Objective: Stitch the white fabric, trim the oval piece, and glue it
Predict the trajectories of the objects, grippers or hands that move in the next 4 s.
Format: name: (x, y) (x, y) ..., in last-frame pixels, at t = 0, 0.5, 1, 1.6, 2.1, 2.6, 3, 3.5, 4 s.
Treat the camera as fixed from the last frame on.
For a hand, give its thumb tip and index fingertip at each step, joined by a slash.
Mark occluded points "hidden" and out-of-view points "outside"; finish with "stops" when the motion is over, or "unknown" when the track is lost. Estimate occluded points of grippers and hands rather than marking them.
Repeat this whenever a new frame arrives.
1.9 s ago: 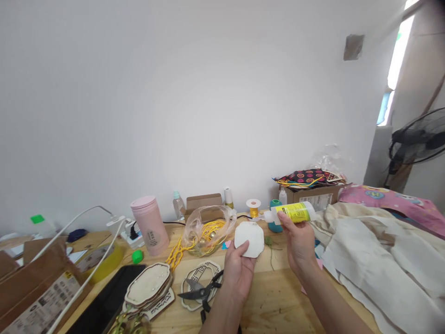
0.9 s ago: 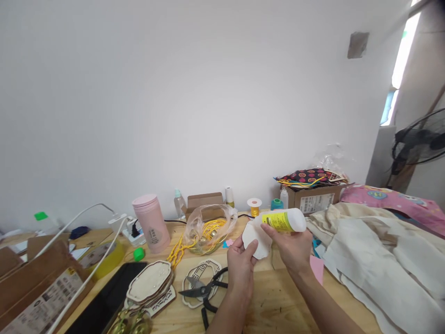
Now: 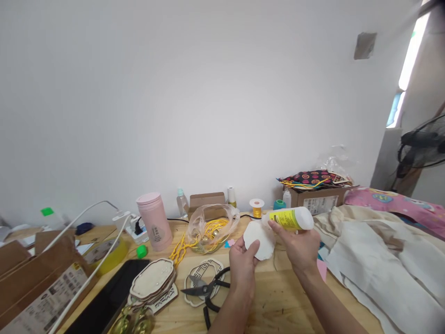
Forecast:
white scalloped oval piece: (259, 239) (259, 240) (260, 241) (259, 243) (259, 245) (249, 236) (248, 233) (252, 238) (252, 239)
glue bottle with yellow label: (289, 219) (293, 217) (283, 222) (275, 225) (272, 229) (301, 215) (293, 216) (290, 220) (286, 221)
left hand: (261, 238)/(256, 227) (261, 238)/(256, 227) (261, 239)/(257, 230) (262, 240)/(258, 231) (262, 239)/(258, 231) (248, 235)/(243, 226) (247, 234)/(244, 226) (256, 238)/(248, 228) (255, 239)/(246, 230)
right hand: (270, 220)/(278, 216) (274, 216)/(280, 212) (264, 226)/(271, 219) (259, 232)/(267, 226) (257, 233)/(264, 228) (284, 211)/(294, 207) (277, 215)/(285, 207) (271, 220)/(280, 209) (268, 221)/(276, 215)

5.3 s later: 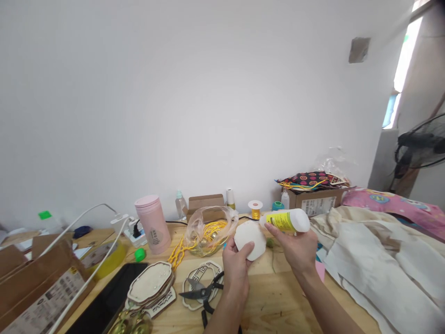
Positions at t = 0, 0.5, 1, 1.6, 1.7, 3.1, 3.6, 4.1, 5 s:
glue bottle with yellow label: (285, 222) (285, 221) (286, 220) (291, 217) (289, 211) (294, 230) (292, 230) stops
right hand: (268, 221)/(276, 213) (268, 222)/(276, 218) (268, 222)/(276, 218) (272, 217)/(279, 211) (271, 214)/(276, 208) (278, 232)/(282, 222) (277, 234)/(281, 224) (277, 236)/(282, 223) (275, 240)/(281, 226)

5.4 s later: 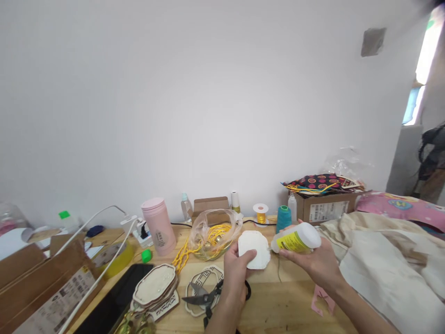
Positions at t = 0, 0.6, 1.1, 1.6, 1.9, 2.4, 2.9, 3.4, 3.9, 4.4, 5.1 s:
left hand: (256, 250)/(250, 239) (255, 250)/(248, 237) (250, 245)/(242, 234) (252, 245)/(245, 235) stops

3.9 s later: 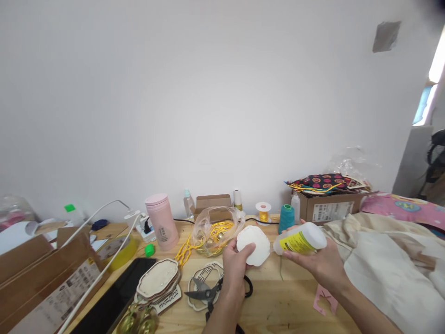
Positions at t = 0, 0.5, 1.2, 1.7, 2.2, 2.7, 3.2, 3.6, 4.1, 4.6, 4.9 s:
glue bottle with yellow label: (300, 240) (300, 240) (295, 244) (300, 239) (293, 247) (296, 244) (291, 252) (293, 247) (301, 245) (297, 249) (299, 249)
right hand: (284, 248)/(288, 233) (282, 251)/(287, 234) (282, 252)/(286, 232) (282, 248)/(288, 233) (279, 255)/(284, 235) (279, 256)/(284, 235) (277, 259)/(284, 236) (277, 259)/(282, 236) (284, 250)/(291, 233) (280, 256)/(287, 238) (280, 256)/(286, 240)

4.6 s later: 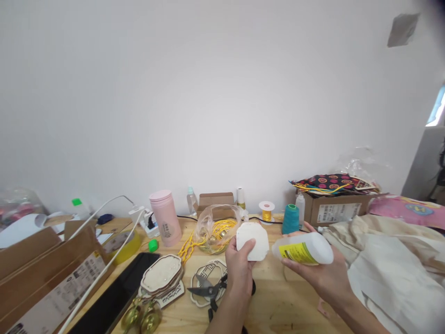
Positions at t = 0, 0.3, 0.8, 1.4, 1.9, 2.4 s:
white scalloped oval piece: (252, 241) (252, 241) (253, 241) (252, 241) (247, 239) (222, 228)
glue bottle with yellow label: (302, 250) (304, 250) (296, 257) (296, 256) (322, 232) (259, 233)
left hand: (254, 237)/(245, 230) (254, 238)/(245, 230) (254, 238)/(245, 230) (254, 237)/(244, 230) (249, 235)/(240, 227) (225, 223)/(217, 219)
right hand: (285, 255)/(292, 238) (285, 255)/(291, 239) (278, 262)/(284, 241) (277, 263)/(281, 244) (301, 235)/(306, 225) (259, 228)/(259, 232)

